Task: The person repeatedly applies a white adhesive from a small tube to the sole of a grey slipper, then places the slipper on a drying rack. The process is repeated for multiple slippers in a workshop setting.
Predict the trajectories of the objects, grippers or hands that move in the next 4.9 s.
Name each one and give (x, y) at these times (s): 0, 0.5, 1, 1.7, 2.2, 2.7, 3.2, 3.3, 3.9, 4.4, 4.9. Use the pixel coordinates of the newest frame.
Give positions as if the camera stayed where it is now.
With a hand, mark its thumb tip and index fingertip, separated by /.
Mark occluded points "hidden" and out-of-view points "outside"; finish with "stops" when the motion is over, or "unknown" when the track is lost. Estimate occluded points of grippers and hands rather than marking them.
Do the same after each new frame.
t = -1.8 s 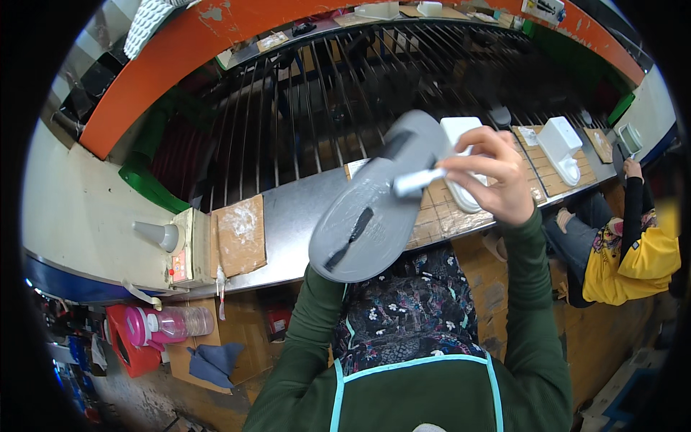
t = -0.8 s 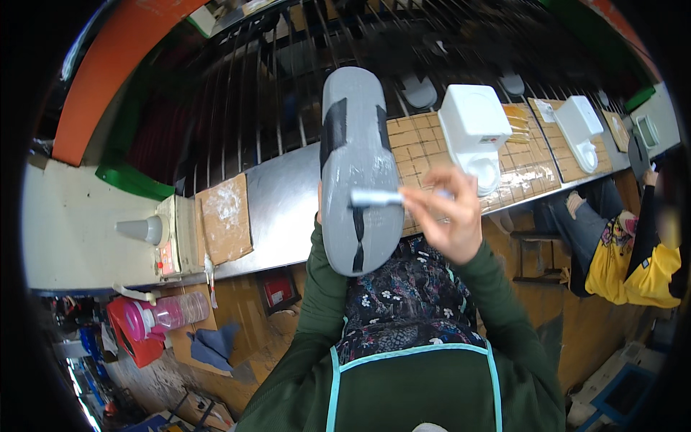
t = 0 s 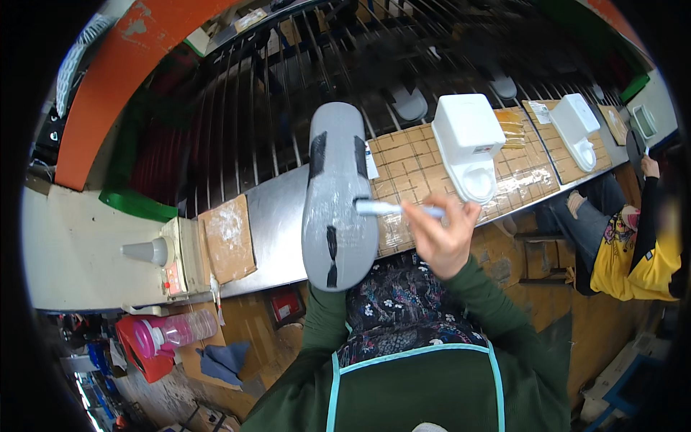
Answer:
grey slipper with black strap: (339, 197) (335, 187) (256, 127) (237, 137) stops
grey slipper with black strap: (403, 86) (403, 86) (403, 86) (403, 86) (403, 86) (384, 79) (380, 209) (383, 208) (362, 215) (387, 217) (398, 209)
pale blue glue brush: (398, 210) (391, 211) (450, 209) (450, 218) (442, 220) (453, 221) (497, 193) (496, 193) (496, 189) (496, 206) (432, 216)
left hand: (317, 222)/(337, 203) (322, 219)/(333, 202) (247, 144)/(259, 143) (247, 121)/(255, 122) (361, 110)/(373, 129) (357, 87)/(357, 89) (381, 287)/(374, 248) (397, 281)/(378, 232) (311, 250)/(308, 211) (335, 243)/(368, 212) (372, 242)/(398, 202)
right hand: (410, 217)/(407, 204) (400, 216)/(397, 201) (453, 210)/(445, 208) (450, 223)/(438, 222) (443, 229)/(432, 228) (456, 224)/(444, 219) (507, 201)/(508, 199) (505, 197)/(507, 195) (504, 196)/(505, 195) (501, 203)/(495, 206) (439, 221)/(441, 208)

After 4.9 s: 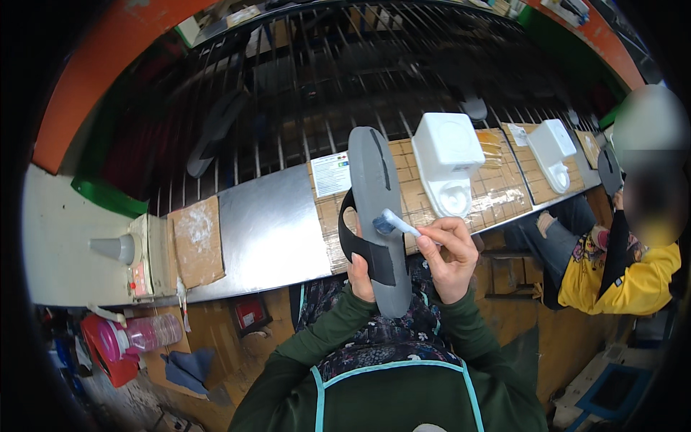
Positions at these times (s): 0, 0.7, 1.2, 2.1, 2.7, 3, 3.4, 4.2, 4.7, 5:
grey slipper with black strap: (378, 221) (369, 229) (374, 240) (374, 241) (373, 235) (372, 232) stops
pale blue glue brush: (410, 230) (415, 185) (427, 184) (430, 198) (428, 204) (425, 206) (421, 211) (422, 208) (431, 177) (428, 186)
left hand: (348, 254)/(375, 215) (357, 274)/(368, 234) (357, 281)/(373, 245) (360, 272)/(373, 230) (354, 254)/(363, 216) (351, 249)/(365, 218) (347, 241)/(362, 207) (341, 238)/(360, 207) (348, 250)/(360, 214) (349, 248)/(359, 212)
right hand: (417, 236)/(421, 223) (423, 194)/(422, 181) (432, 192)/(432, 176) (433, 207)/(435, 190) (430, 211)/(431, 195) (429, 213)/(430, 196) (425, 217)/(425, 201) (423, 213)/(423, 199) (435, 184)/(437, 169) (433, 195)/(434, 180)

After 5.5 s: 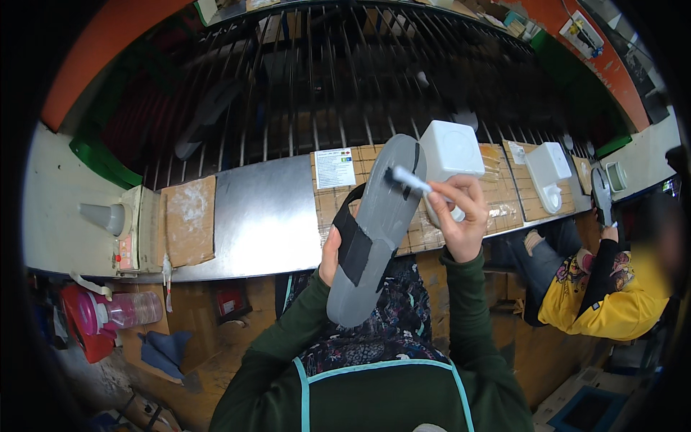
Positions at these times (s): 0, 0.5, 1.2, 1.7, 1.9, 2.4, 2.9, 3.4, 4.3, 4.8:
grey slipper with black strap: (376, 229) (361, 221) (357, 212) (357, 215) (358, 215) (356, 212) (353, 207) (357, 207) (350, 189) (329, 170)
pale blue glue brush: (425, 187) (407, 217) (389, 253) (408, 220) (407, 223) (403, 235) (401, 245) (395, 240) (396, 218) (406, 228)
left hand: (328, 223)/(363, 199) (305, 211)/(358, 197) (316, 208)/(340, 175) (329, 218)/(349, 188) (331, 219)/(351, 189) (328, 214)/(345, 181) (323, 207)/(345, 174) (302, 200)/(338, 167) (373, 240)/(345, 164) (362, 241)/(314, 143)
right hand: (425, 199)/(428, 186) (416, 224)/(417, 211) (392, 262)/(390, 250) (409, 231)/(414, 216) (410, 233)/(415, 216) (408, 243)/(409, 228) (405, 252)/(406, 236) (400, 249)/(400, 236) (403, 226)/(396, 217) (412, 235)/(409, 223)

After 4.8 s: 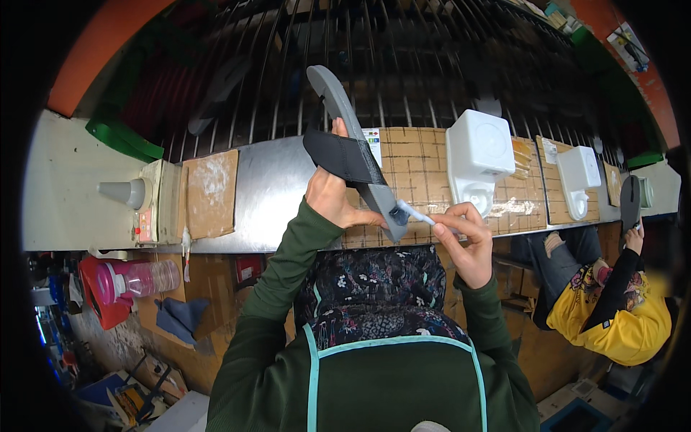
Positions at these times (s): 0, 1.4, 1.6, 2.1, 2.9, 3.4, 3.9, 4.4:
grey slipper with black strap: (354, 153) (365, 156) (365, 150) (374, 149) (371, 139) (371, 138) (385, 132) (403, 133)
pale blue glue brush: (428, 220) (431, 206) (433, 203) (440, 193) (443, 199) (444, 197) (456, 183) (468, 168)
left hand: (383, 227)/(339, 126) (381, 238)/(355, 125) (381, 233)/(353, 116) (385, 235)/(366, 114) (385, 217)/(359, 95) (384, 197)/(353, 85) (390, 166)/(371, 87) (406, 137)/(398, 121)
right hand: (433, 228)/(432, 215) (440, 215)/(439, 200) (442, 211)/(442, 197) (448, 201)/(448, 186) (450, 207)/(451, 192) (450, 206)/(452, 190) (462, 189)/(462, 174) (472, 178)/(475, 160)

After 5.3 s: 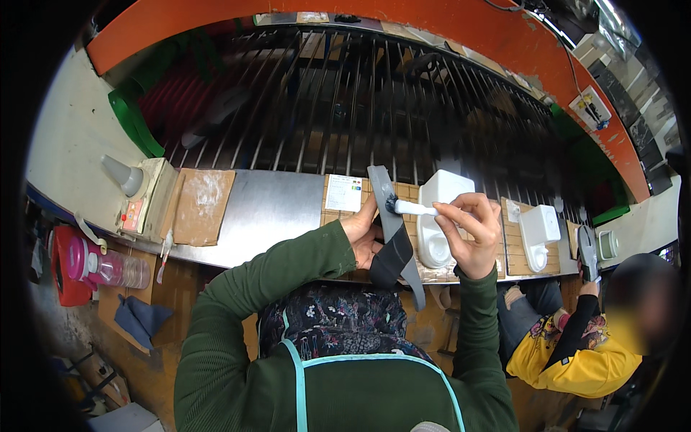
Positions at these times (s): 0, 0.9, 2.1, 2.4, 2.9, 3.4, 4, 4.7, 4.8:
grey slipper with black strap: (395, 238) (393, 260) (391, 260) (391, 260) (391, 266) (390, 266) (392, 271) (356, 228) (368, 225)
pale blue glue brush: (431, 211) (425, 222) (424, 242) (425, 246) (429, 230) (426, 241) (416, 228) (468, 272) (454, 281)
left hand: (370, 184)/(402, 226) (372, 204)/(401, 250) (365, 202)/(401, 256) (364, 201)/(399, 253) (372, 210)/(405, 252) (371, 207)/(403, 242) (384, 234)/(406, 250) (307, 184)/(339, 180) (308, 175)/(342, 173)
right hand: (437, 219)/(439, 205) (432, 229)/(432, 216) (430, 247)/(431, 235) (431, 252)/(431, 240) (435, 237)/(437, 223) (435, 246)/(434, 234) (423, 232)/(420, 221) (442, 280)/(435, 251) (432, 283)/(430, 250)

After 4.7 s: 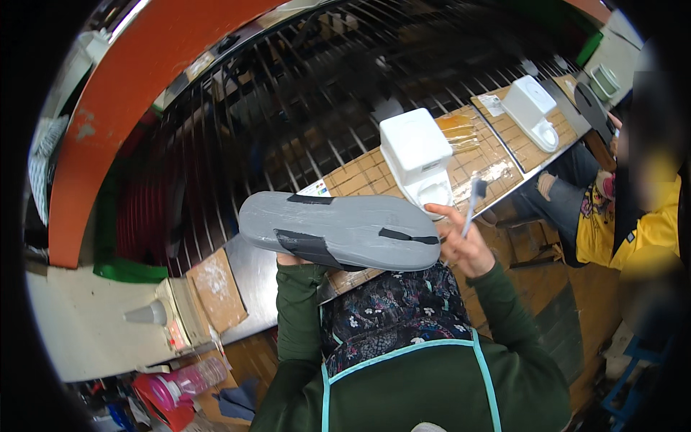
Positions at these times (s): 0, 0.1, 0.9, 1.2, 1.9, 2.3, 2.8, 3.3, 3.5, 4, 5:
grey slipper with black strap: (340, 231) (343, 227) (322, 235) (323, 247) (356, 230) (355, 223) (361, 229) (365, 230) (365, 232) (360, 231) (360, 224)
pale blue glue brush: (471, 210) (461, 227) (464, 209) (457, 199) (446, 207) (405, 234) (395, 211) (404, 195) (406, 199) (406, 210) (405, 219)
left hand: (272, 227)/(297, 201) (266, 220)/(294, 193) (298, 244)/(306, 226) (292, 265)/(296, 242) (345, 247)/(332, 226) (360, 245)/(345, 234) (366, 256)/(350, 248) (366, 262)/(353, 251) (365, 263)/(351, 252) (358, 260)/(343, 249) (353, 252)/(341, 227)
right hand: (445, 237)/(427, 206) (436, 246)/(422, 207) (470, 216)/(470, 212) (468, 202)/(467, 197) (453, 212)/(450, 211) (410, 239)/(410, 227) (402, 219)/(404, 206) (412, 203)/(412, 187) (414, 206)/(412, 191) (412, 216)/(410, 200) (412, 219)/(407, 208)

